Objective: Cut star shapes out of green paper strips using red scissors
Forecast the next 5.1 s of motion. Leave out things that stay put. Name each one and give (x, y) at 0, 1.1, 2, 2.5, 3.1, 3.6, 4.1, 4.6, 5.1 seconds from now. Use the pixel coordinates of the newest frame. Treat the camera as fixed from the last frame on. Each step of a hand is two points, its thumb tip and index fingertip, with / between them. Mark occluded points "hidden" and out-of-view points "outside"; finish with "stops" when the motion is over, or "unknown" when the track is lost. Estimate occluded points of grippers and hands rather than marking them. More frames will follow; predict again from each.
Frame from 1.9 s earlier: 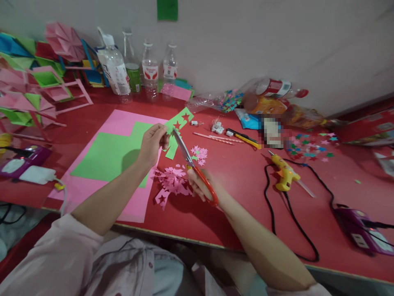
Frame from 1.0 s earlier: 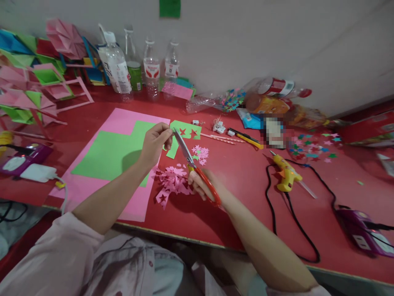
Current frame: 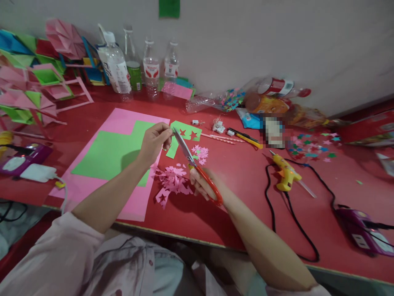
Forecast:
green paper strip with star cutouts: (186, 131) (184, 133) (187, 129) (185, 121) (186, 123) (185, 120) (185, 120) (185, 120) (184, 129)

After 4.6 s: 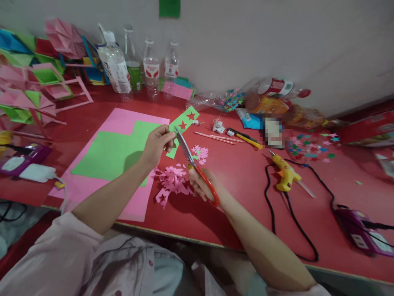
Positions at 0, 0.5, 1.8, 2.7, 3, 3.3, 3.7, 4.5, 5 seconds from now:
green paper strip with star cutouts: (185, 120) (184, 129) (174, 130) (174, 133) (176, 135) (175, 135) (175, 135) (175, 135) (179, 137)

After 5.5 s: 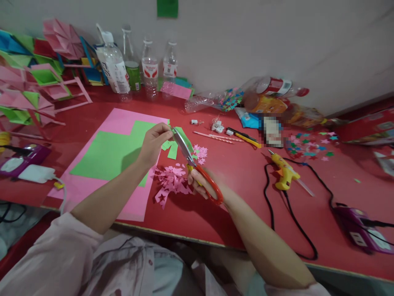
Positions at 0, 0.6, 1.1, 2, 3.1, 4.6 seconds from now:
red-handled scissors: (193, 164) (194, 164) (194, 163) (195, 164) (194, 164) (228, 146)
green paper strip with star cutouts: (182, 139) (182, 139) (183, 138) (187, 137) (186, 138) (207, 144)
left hand: (172, 132)/(170, 136) (172, 132)/(169, 135) (172, 132)/(170, 136) (173, 134)/(170, 137) (172, 134)/(170, 137) (181, 148)/(178, 152)
right hand: (189, 168)/(192, 183) (189, 165)/(195, 182) (189, 166)/(196, 182) (189, 166)/(195, 182) (185, 166)/(194, 178) (211, 151)/(217, 159)

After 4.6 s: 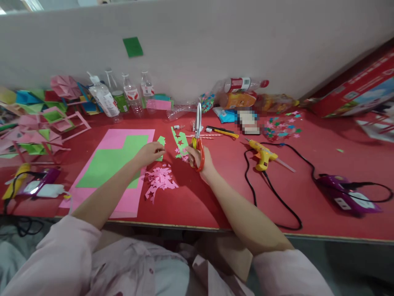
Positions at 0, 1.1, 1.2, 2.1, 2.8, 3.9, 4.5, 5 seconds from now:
red-handled scissors: (198, 140) (186, 146) (187, 146) (190, 144) (192, 145) (175, 161) stops
green paper strip with star cutouts: (180, 141) (164, 184) stops
plain green paper strip: (161, 146) (158, 143) (158, 143) (167, 153) (162, 153) (141, 139) stops
left hand: (164, 150)/(164, 155) (156, 151)/(157, 154) (152, 147)/(153, 152) (158, 153)/(161, 149) (170, 158)/(172, 162) (147, 137)/(150, 141) (151, 140)/(155, 144) (151, 140)/(156, 144)
right hand: (185, 147)/(191, 153) (176, 152)/(184, 158) (177, 151)/(186, 157) (178, 152)/(183, 156) (179, 152)/(181, 159) (165, 168)/(180, 171) (163, 167)/(178, 171) (163, 167)/(177, 172)

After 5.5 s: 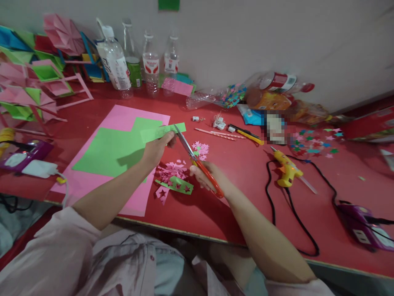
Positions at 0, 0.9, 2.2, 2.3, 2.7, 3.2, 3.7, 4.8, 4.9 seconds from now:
plain green paper strip: (164, 132) (164, 131) (163, 131) (163, 131) (163, 131) (163, 131) (163, 130) (171, 138) (171, 138)
right hand: (187, 167)/(195, 176) (186, 163)/(193, 174) (185, 164)/(194, 176) (187, 162)/(194, 175) (188, 161)/(194, 174) (188, 161)/(195, 174) (188, 160)/(195, 175) (195, 162)/(196, 176) (195, 163)/(195, 176)

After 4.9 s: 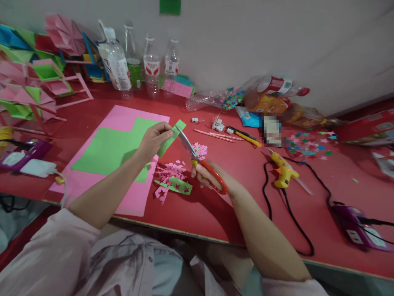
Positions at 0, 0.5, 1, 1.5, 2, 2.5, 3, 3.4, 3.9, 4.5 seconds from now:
red-handled scissors: (197, 160) (195, 160) (194, 160) (193, 160) (193, 160) (195, 159) (202, 153) (196, 159) (194, 160) (192, 162)
plain green paper strip: (171, 138) (174, 138) (174, 138) (174, 138) (174, 138) (174, 138) (181, 130) (171, 131) (162, 129) (156, 117)
left hand: (172, 132)/(170, 136) (174, 133)/(172, 137) (174, 133)/(171, 137) (175, 132)/(171, 137) (174, 132)/(171, 137) (174, 131)/(171, 136) (176, 132)/(176, 137) (176, 129)/(181, 143) (174, 129)/(174, 138) (168, 126)/(164, 132)
right hand: (194, 163)/(194, 176) (189, 160)/(191, 176) (188, 161)/(191, 176) (188, 161)/(191, 176) (188, 160)/(192, 175) (188, 159)/(194, 175) (199, 155)/(196, 173) (190, 161)/(193, 174) (185, 163)/(192, 176) (187, 163)/(192, 179)

